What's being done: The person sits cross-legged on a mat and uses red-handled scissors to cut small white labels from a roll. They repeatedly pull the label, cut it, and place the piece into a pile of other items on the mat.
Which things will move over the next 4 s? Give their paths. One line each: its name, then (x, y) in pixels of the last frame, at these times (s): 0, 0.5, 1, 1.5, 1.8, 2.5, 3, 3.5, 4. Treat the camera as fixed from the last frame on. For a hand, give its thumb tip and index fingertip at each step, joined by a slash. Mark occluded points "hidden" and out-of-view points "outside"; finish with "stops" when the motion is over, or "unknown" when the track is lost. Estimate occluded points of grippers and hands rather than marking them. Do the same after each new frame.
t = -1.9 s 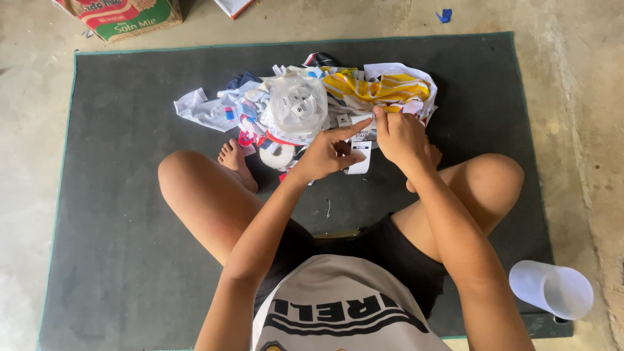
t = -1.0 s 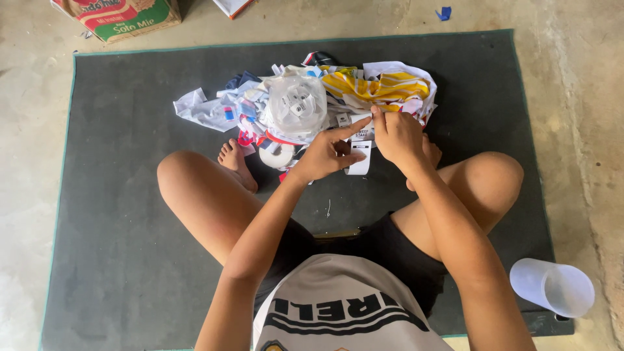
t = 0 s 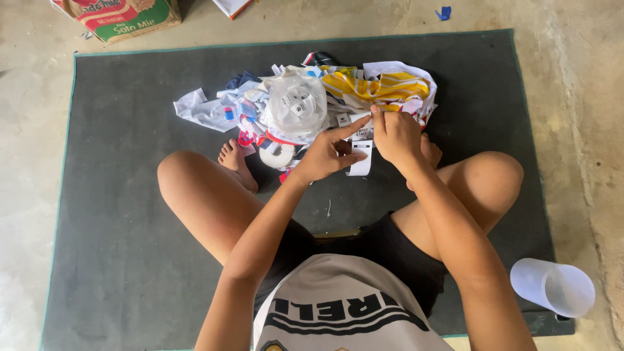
red-handled scissors: hidden hidden hidden (395, 131) (400, 124) (419, 103) (421, 102) (415, 104) (415, 106)
roll of white printed label tape: (361, 147) (360, 148) (360, 149) (355, 143) (354, 142) (362, 125) stops
small white label piece: hidden hidden hidden hidden hidden (341, 124) (308, 123) (292, 115) (289, 110)
left hand: (364, 157)/(368, 118) (363, 157)/(367, 119) (363, 158)/(369, 116) (360, 155)/(364, 106) (360, 152)/(360, 98) (345, 136)/(343, 115) (315, 127)/(313, 119) (296, 112)/(295, 111) (291, 112)/(285, 108)
right hand: (374, 106)/(382, 130) (374, 106)/(380, 129) (371, 106)/(379, 130) (408, 91)/(377, 125) (399, 105)/(366, 116) (394, 96)/(381, 98) (393, 95)/(384, 102) (388, 100)/(379, 105) (389, 104)/(381, 107)

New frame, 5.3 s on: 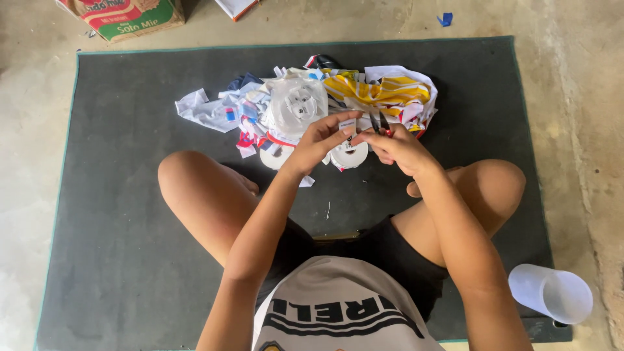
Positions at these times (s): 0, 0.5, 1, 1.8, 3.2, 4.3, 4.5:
red-handled scissors: (383, 127) (376, 133) (373, 139) (377, 134) hidden (382, 136) (378, 136)
left hand: (353, 128)/(359, 108) (333, 117)/(342, 96) (345, 133)/(342, 98) (343, 130)/(342, 99) (354, 145)/(357, 106) (356, 148)/(362, 109) (358, 150)/(364, 112)
right hand: (361, 134)/(358, 139) (354, 140)/(352, 145) (350, 146)/(350, 148) (380, 108)/(368, 135) (381, 121)/(390, 126) (388, 134)/(382, 136) (381, 136)/(374, 135)

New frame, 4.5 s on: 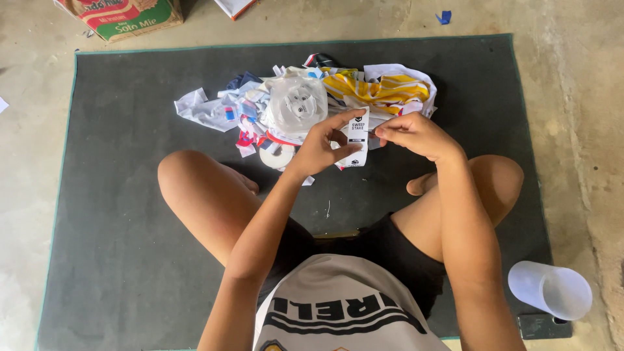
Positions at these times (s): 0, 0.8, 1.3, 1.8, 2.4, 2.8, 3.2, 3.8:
right hand: (380, 134)/(372, 134) (374, 137)/(370, 142) stops

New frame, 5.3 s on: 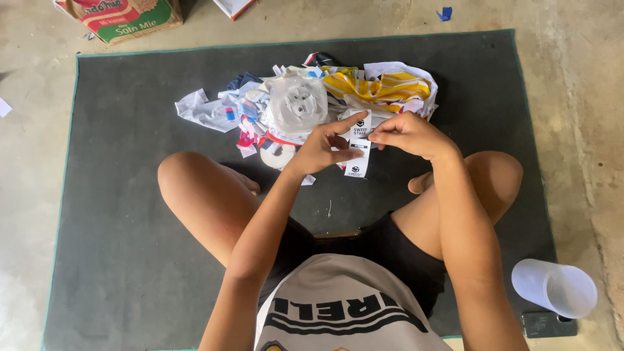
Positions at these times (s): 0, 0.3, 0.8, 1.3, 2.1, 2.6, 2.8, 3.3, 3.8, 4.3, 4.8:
red-handled scissors: hidden hidden hidden hidden hidden hidden hidden hidden (391, 112) (417, 98) (414, 99)
roll of white printed label tape: (359, 145) (360, 146) (362, 147) (362, 147) (362, 147) (361, 147) (362, 147) (360, 145) (359, 144) (371, 112) (371, 112)
small white label piece: hidden hidden hidden hidden hidden hidden hidden hidden hidden (306, 109) (278, 117)
left hand: (360, 157)/(366, 112) (361, 158)/(367, 115) (363, 159)/(371, 115) (363, 158)/(370, 115) (364, 158)/(370, 116) (363, 159)/(369, 116) (363, 159)/(371, 116) (360, 157)/(367, 115) (362, 155)/(368, 109) (318, 113)/(312, 97) (280, 119)/(273, 116)
right hand: (374, 139)/(369, 142) (373, 141)/(371, 147) (365, 142)/(369, 151) (365, 142)/(370, 151) (363, 142)/(370, 148) (366, 143)/(373, 149) (366, 143)/(374, 148) (364, 140)/(367, 149) (369, 123)/(372, 124) (390, 103)/(393, 103) (389, 104)/(393, 104)

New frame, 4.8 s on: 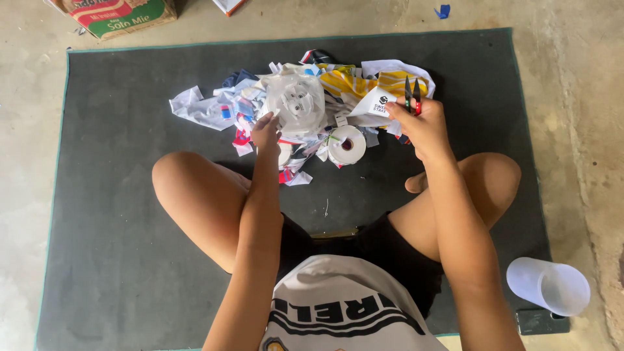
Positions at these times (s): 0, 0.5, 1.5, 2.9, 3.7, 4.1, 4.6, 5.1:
red-handled scissors: (413, 99) (412, 101) (407, 102) (381, 129) (379, 134) (373, 133) stops
roll of white printed label tape: (370, 112) (370, 114) (368, 115) (358, 132) (353, 127) (349, 129) stops
small white label piece: (275, 115) (286, 102) hidden hidden hidden hidden hidden hidden
left hand: (277, 118)/(269, 114) (289, 102)/(282, 97) (295, 144)/(285, 127) (358, 124)/(358, 88) (354, 125)/(351, 90) (349, 124)/(347, 88) (357, 133)/(353, 84) (348, 125)/(345, 89)
right hand: (388, 104)/(392, 104) (389, 106)/(392, 106) (383, 107)/(387, 104) (363, 137)/(369, 138) (365, 146)/(369, 146) (359, 144)/(365, 145) (359, 141)/(365, 143) (364, 143)/(367, 144)

